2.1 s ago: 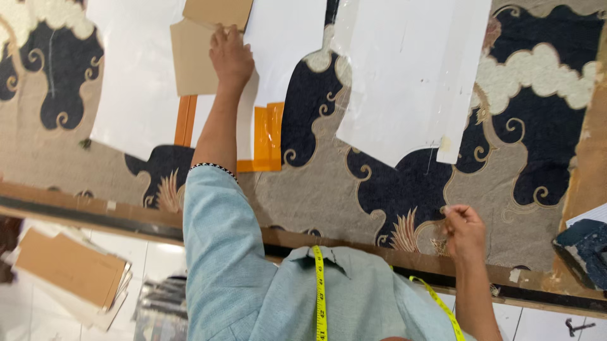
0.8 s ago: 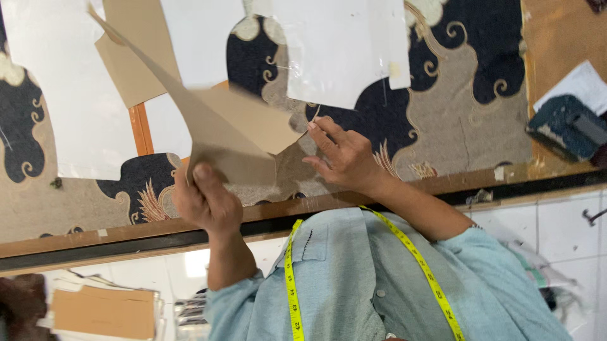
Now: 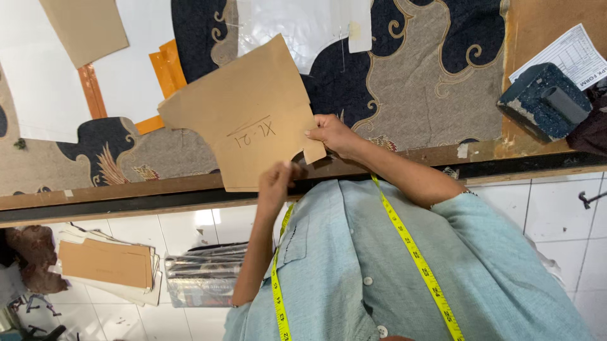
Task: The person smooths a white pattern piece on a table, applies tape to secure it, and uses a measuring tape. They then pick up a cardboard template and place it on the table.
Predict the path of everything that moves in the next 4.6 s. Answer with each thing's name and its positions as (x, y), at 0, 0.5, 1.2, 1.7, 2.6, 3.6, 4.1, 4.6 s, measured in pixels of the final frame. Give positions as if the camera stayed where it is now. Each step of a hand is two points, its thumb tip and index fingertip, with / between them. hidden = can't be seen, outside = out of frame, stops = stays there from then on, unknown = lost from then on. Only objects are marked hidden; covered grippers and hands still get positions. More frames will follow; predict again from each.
brown cardboard template marked XL-21: (249, 114) (242, 130) (244, 135) (244, 136) (227, 120) stops
white glossy pattern piece: (305, 23) (305, 23) (305, 6) outside outside outside outside outside
left hand: (290, 161)/(298, 169) (287, 165)/(298, 150) (282, 172)/(301, 179) (276, 177)/(291, 181) (294, 16)/outside outside stops
right hand: (305, 133)/(300, 132) (303, 139)/(299, 142) (369, 12)/(373, 20) outside outside outside stops

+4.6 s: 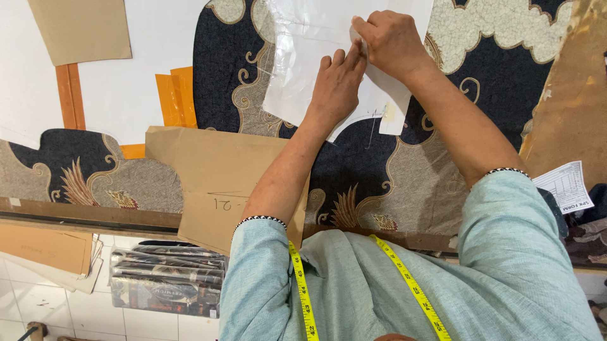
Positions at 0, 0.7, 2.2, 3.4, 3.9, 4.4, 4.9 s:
brown cardboard template marked XL-21: (228, 179) (228, 179) (232, 181) (170, 192) (185, 172) (198, 162) (210, 135)
white glossy pattern piece: (322, 43) (349, 42) (524, 140) (519, 171) stops
small white tailor's chalk: hidden hidden hidden (330, 231) (304, 241) (339, 211) (378, 176)
left hand: (347, 80)/(360, 52) (355, 94)/(356, 66) (215, 237)/(198, 232) (157, 310)/(149, 313) (188, 268)/(178, 270) (221, 233)/(213, 230) (230, 218)/(222, 215)
right hand: (363, 36)/(357, 20) (417, 67)/(425, 62) (585, 188)/(589, 183) (316, 238)/(312, 221) (287, 249)/(280, 235) (314, 225)/(299, 209) (315, 216)/(310, 196)

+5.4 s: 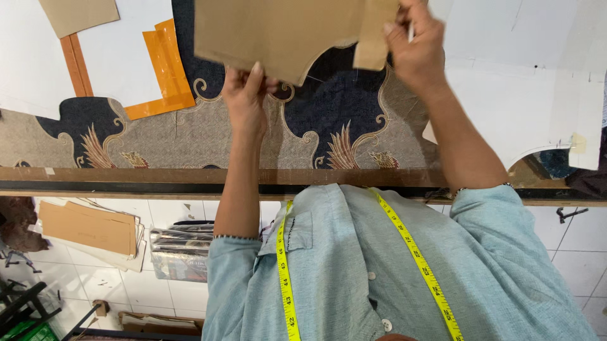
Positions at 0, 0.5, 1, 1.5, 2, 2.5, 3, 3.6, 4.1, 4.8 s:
brown cardboard template marked XL-21: (289, 14) (301, 5) (306, 12) (315, 7) outside outside outside outside outside outside
small white tailor's chalk: (411, 31) (415, 8) (412, 11) (423, 11) (419, 5) (426, 2) (428, 1) (428, 8) hidden hidden
left hand: (257, 67)/(257, 66) (277, 41)/(275, 41) (280, 47)/(279, 49) (287, 72)/(279, 58) (286, 66)/(272, 44) (292, 66)/(279, 44) (293, 65)/(280, 45) (293, 69)/(281, 49) (289, 41)/(268, 33) (290, 37)/(265, 26)
right hand: (386, 25)/(391, 23) (390, 7)/(399, 14) (387, 12)/(396, 24) (401, 16)/outside (398, 11)/outside (403, 9)/outside (404, 9)/outside (404, 13)/outside outside outside

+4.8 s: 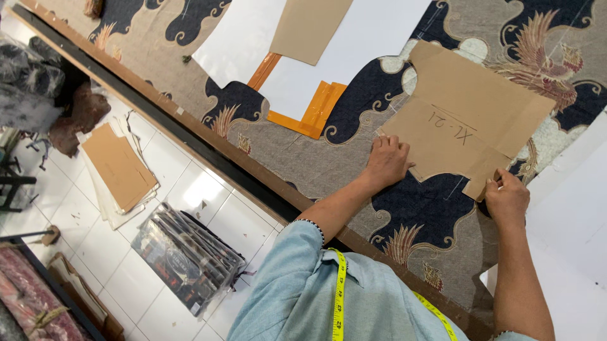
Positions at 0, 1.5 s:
brown cardboard template marked XL-21: (463, 112) (432, 122)
left hand: (414, 164)/(401, 148) (393, 169)/(393, 147)
right hand: (487, 176)/(496, 168) (410, 273)/(414, 274)

